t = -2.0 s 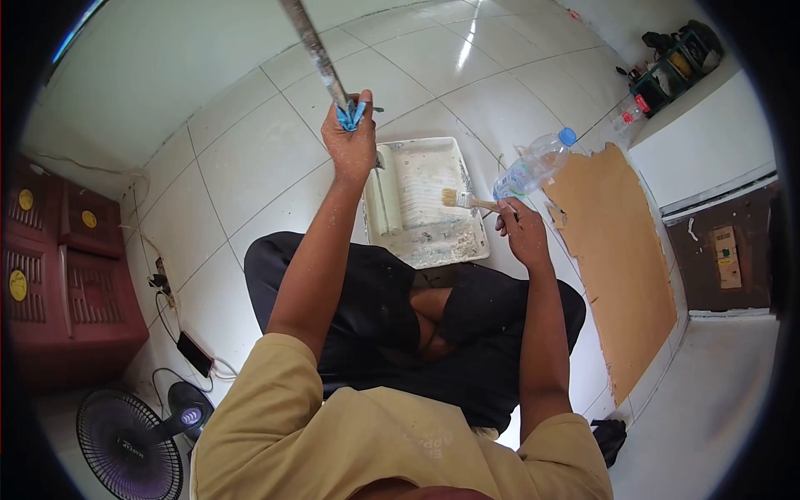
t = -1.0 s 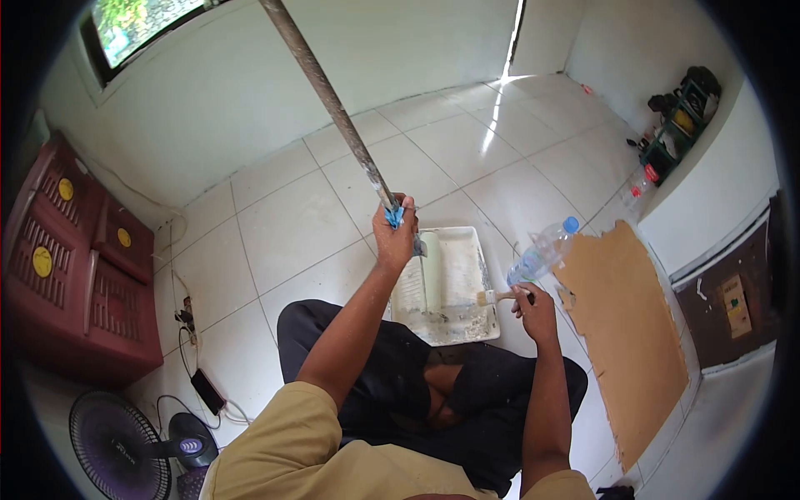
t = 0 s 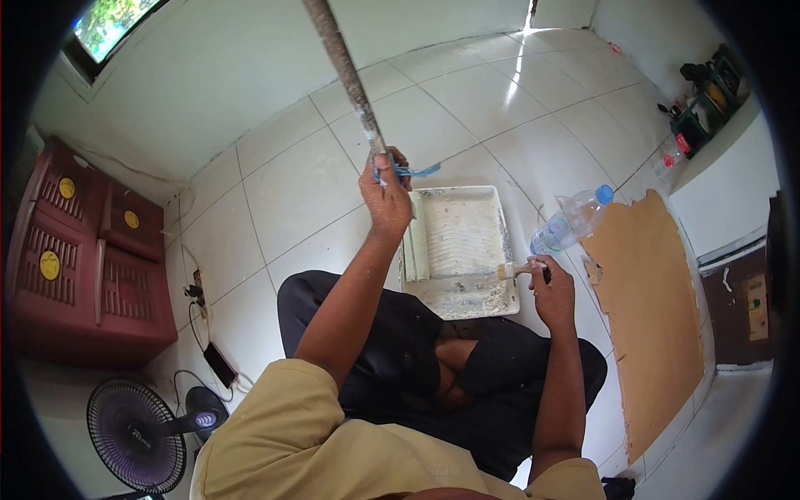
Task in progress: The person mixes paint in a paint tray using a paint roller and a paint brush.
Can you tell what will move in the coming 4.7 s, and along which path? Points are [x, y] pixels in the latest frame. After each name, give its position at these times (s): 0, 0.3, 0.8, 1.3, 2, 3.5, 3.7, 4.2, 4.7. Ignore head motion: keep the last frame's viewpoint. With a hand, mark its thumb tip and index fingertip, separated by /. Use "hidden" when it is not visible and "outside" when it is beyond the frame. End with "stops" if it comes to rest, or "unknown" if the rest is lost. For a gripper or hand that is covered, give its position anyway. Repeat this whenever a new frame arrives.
paint roller on a long pole: [381, 162] [397, 161] [403, 161] [404, 161] [411, 161] stops
left hand: [378, 154]/[401, 160] [402, 147]/[416, 162] [420, 148]/[419, 163] [419, 145]/[419, 166] [440, 150]/[428, 165] [445, 152]/[430, 165] [445, 152]/[430, 165] [444, 153]/[430, 165] [437, 154]/[423, 161]
right hand: [533, 264]/[532, 264] [516, 265]/[515, 263] [512, 267]/[512, 265] [511, 267]/[510, 265] [511, 264]/[513, 264] [510, 273]/[514, 268] [509, 273]/[513, 268] [525, 267]/[528, 262] [522, 268]/[525, 266]

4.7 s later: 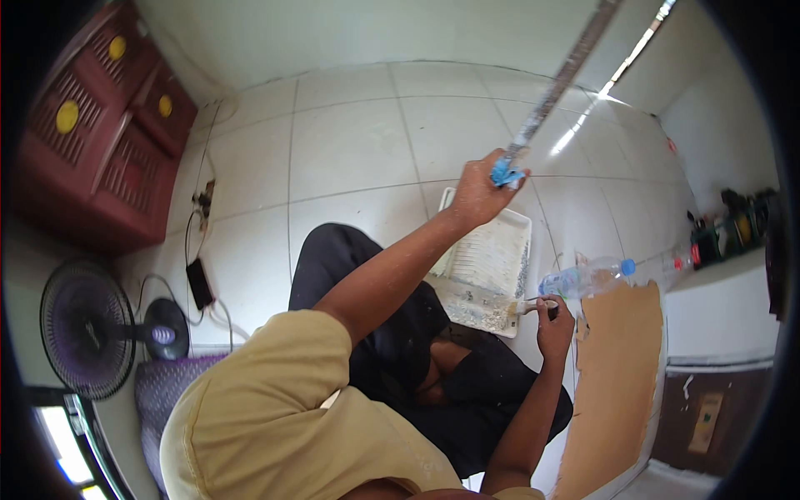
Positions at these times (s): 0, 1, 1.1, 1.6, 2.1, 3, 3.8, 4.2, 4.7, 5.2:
paint roller on a long pole: [505, 170] [502, 169] [502, 169] [499, 168] [485, 158] [488, 150] [481, 152] [477, 156] [487, 160] [499, 164]
wooden-handled paint brush: [531, 305] [533, 305] [536, 305] [563, 308] [550, 272] [542, 197] [548, 199] [547, 231] [533, 289] [592, 220]
left hand: [527, 175]/[510, 175] [526, 175]/[508, 176] [526, 175]/[511, 172] [524, 174]/[508, 178] [516, 156]/[502, 166] [507, 147]/[493, 161] [501, 145]/[490, 160] [502, 156]/[490, 172] [518, 156]/[505, 171] [522, 168]/[507, 184]
right hand: [540, 300]/[542, 300] [547, 303]/[547, 302] [548, 303]/[548, 302] [590, 320]/[580, 308] [567, 292]/[557, 286] [518, 218]/[517, 225] [533, 228]/[532, 240] [552, 261]/[539, 277] [553, 309]/[542, 328] [563, 247]/[546, 255]

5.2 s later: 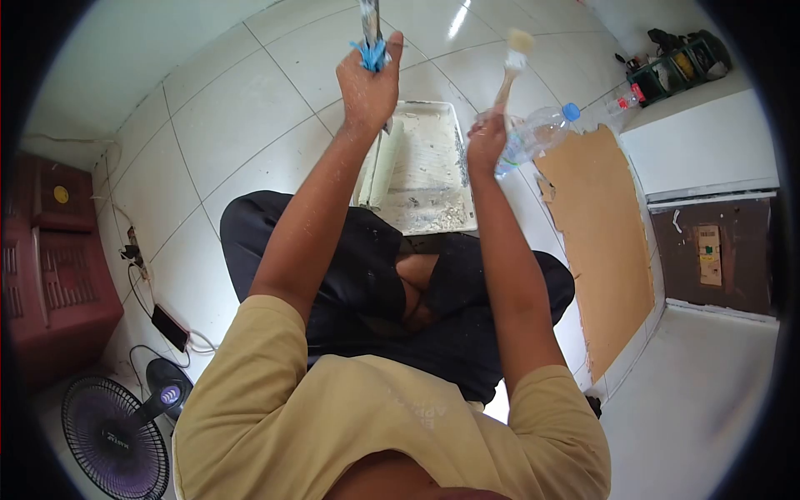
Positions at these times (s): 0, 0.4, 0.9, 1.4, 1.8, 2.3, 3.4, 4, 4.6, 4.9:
paint roller on a long pole: [372, 52] [356, 44] [382, 59] [371, 51] [343, 43] [377, 54] [378, 66] [422, 67] [401, 53] [427, 62]
wooden-handled paint brush: [510, 75] [457, 116] [552, 127] [490, 170] [470, 125] [443, 112] [481, 165] [518, 168] [476, 194] [468, 196]
left hand: [400, 45]/[391, 69] [394, 27]/[386, 50] [408, 45]/[395, 66] [399, 33]/[390, 55] [375, 19]/[372, 46] [400, 43]/[388, 56] [410, 35]/[400, 62] [437, 63]/[426, 60] [419, 53]/[407, 61] [438, 71]/[422, 67]
right hand: [489, 112]/[474, 128] [469, 137]/[455, 153] [539, 169]/[534, 169] [518, 190]/[515, 212] [502, 143]/[505, 166] [451, 111]/[443, 131] [508, 183]/[507, 204] [541, 190]/[542, 210] [502, 193]/[510, 212] [486, 192]/[507, 207]

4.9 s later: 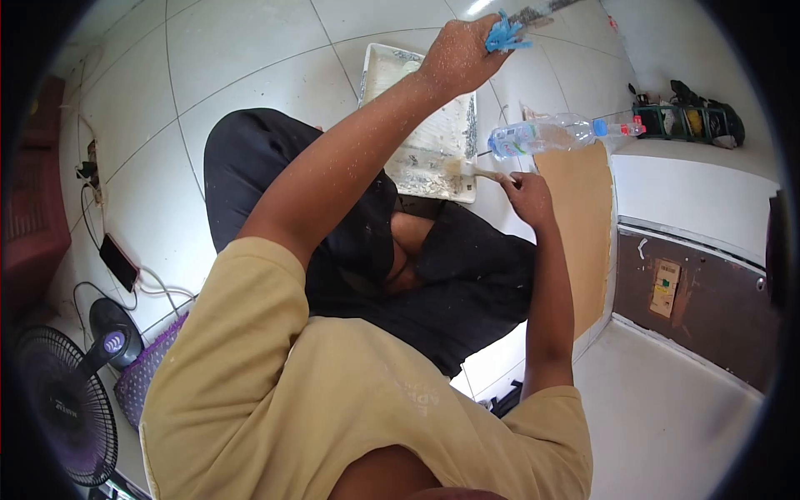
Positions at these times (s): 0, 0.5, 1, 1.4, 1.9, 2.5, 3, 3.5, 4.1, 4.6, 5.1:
paint roller on a long pole: [504, 34] [506, 36] [506, 37] [410, 120] [468, 8] outside outside outside outside outside outside
wooden-handled paint brush: [479, 171] [480, 159] [487, 156] [504, 87] [440, 75] [509, 150] [499, 150] [511, 111] [458, 31] [440, 65] [536, 136]
left hand: [513, 46]/[495, 36] [506, 45]/[502, 16] [515, 49]/[502, 37] [521, 15]/[507, 12] [494, 11]/[473, 16] [479, 2]/[457, 21] [504, 1]/[479, 19] outside/[474, 1] outside/[442, 1] outside/[444, 0] outside/[461, 5]
right hand: [500, 173]/[514, 192] [505, 167]/[516, 185] [519, 164]/[523, 185] [539, 109]/[529, 133] [434, 93]/[436, 107] [543, 180]/[532, 199] [525, 172]/[517, 192] [531, 138]/[518, 150] [453, 58]/[454, 70] [437, 85]/[442, 97] [547, 170]/[535, 182]

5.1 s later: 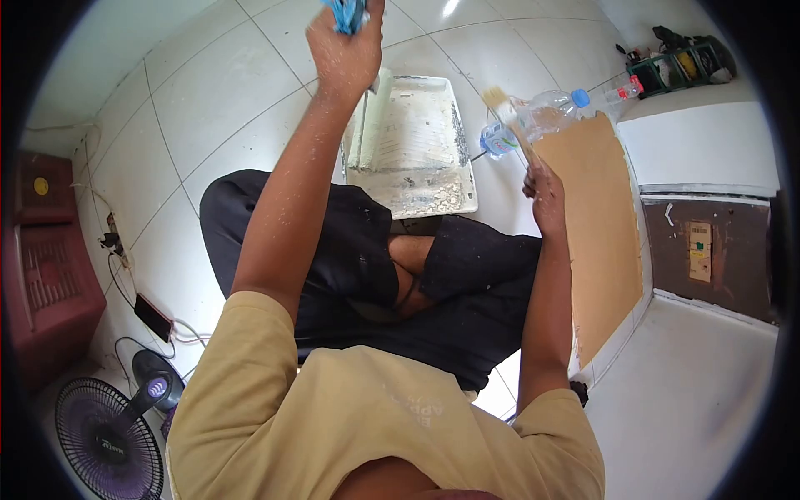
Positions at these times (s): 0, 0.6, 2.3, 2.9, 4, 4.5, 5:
paint roller on a long pole: [348, 14] [351, 25] [397, 35] [390, 13] [380, 11] [386, 18] [382, 20]
wooden-handled paint brush: [515, 126] [469, 183] [514, 128] [456, 71] [466, 42] [461, 54] [470, 64]
left hand: outside/[376, 21] [389, 5]/[379, 36] [410, 49]/[404, 32] [403, 26]/[386, 22] [395, 3]/[389, 18] [410, 8]/[396, 34] [405, 8]/[394, 28]
right hand: [534, 158]/[526, 175] [497, 191]/[502, 204] [541, 159]/[533, 157] [443, 82]/[447, 82] [458, 71]/[457, 89] [465, 77]/[466, 93] [461, 90]/[466, 106]

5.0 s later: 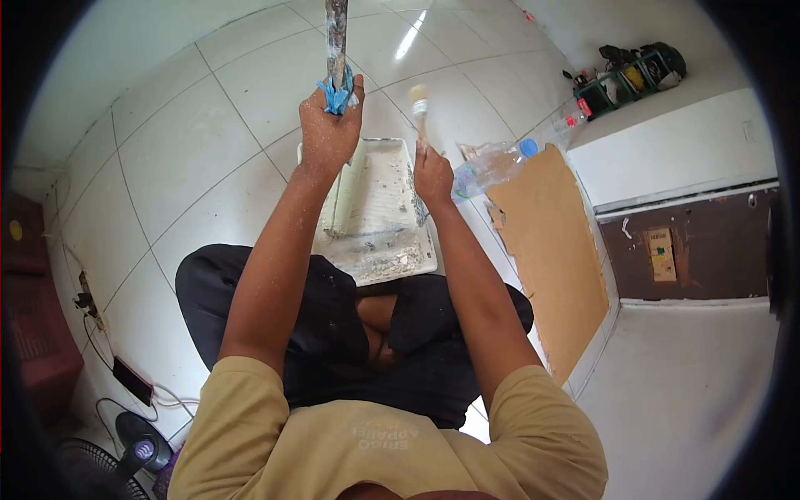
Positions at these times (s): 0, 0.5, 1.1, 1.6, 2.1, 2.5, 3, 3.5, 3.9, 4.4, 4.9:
paint roller on a long pole: [338, 94] [339, 89] [333, 90] [323, 90] [367, 110] [339, 115] [349, 104] [340, 107] [335, 105] [347, 110] [363, 112]
wooden-handled paint brush: [421, 121] [438, 123] [436, 115] [443, 235] [471, 212] [452, 205] [463, 193] [434, 219] [439, 219] [433, 232] [458, 200]
left hand: [359, 80]/[348, 101] [362, 88]/[353, 105] [356, 82]/[346, 106] [366, 70]/[363, 99] [389, 101]/[373, 116] [373, 96]/[363, 123] [378, 96]/[363, 117] [370, 95]/[355, 119] [363, 91]/[347, 119] [386, 96]/[369, 123] [393, 106]/[374, 124]
right hand: [413, 149]/[419, 163] [415, 156]/[421, 168] [423, 142]/[425, 163] [462, 235]/[472, 251] [509, 219]/[504, 242] [480, 219]/[472, 238] [492, 208]/[485, 227] [453, 228]/[460, 243] [471, 229]/[464, 237] [458, 232]/[457, 241] [488, 222]/[480, 223]

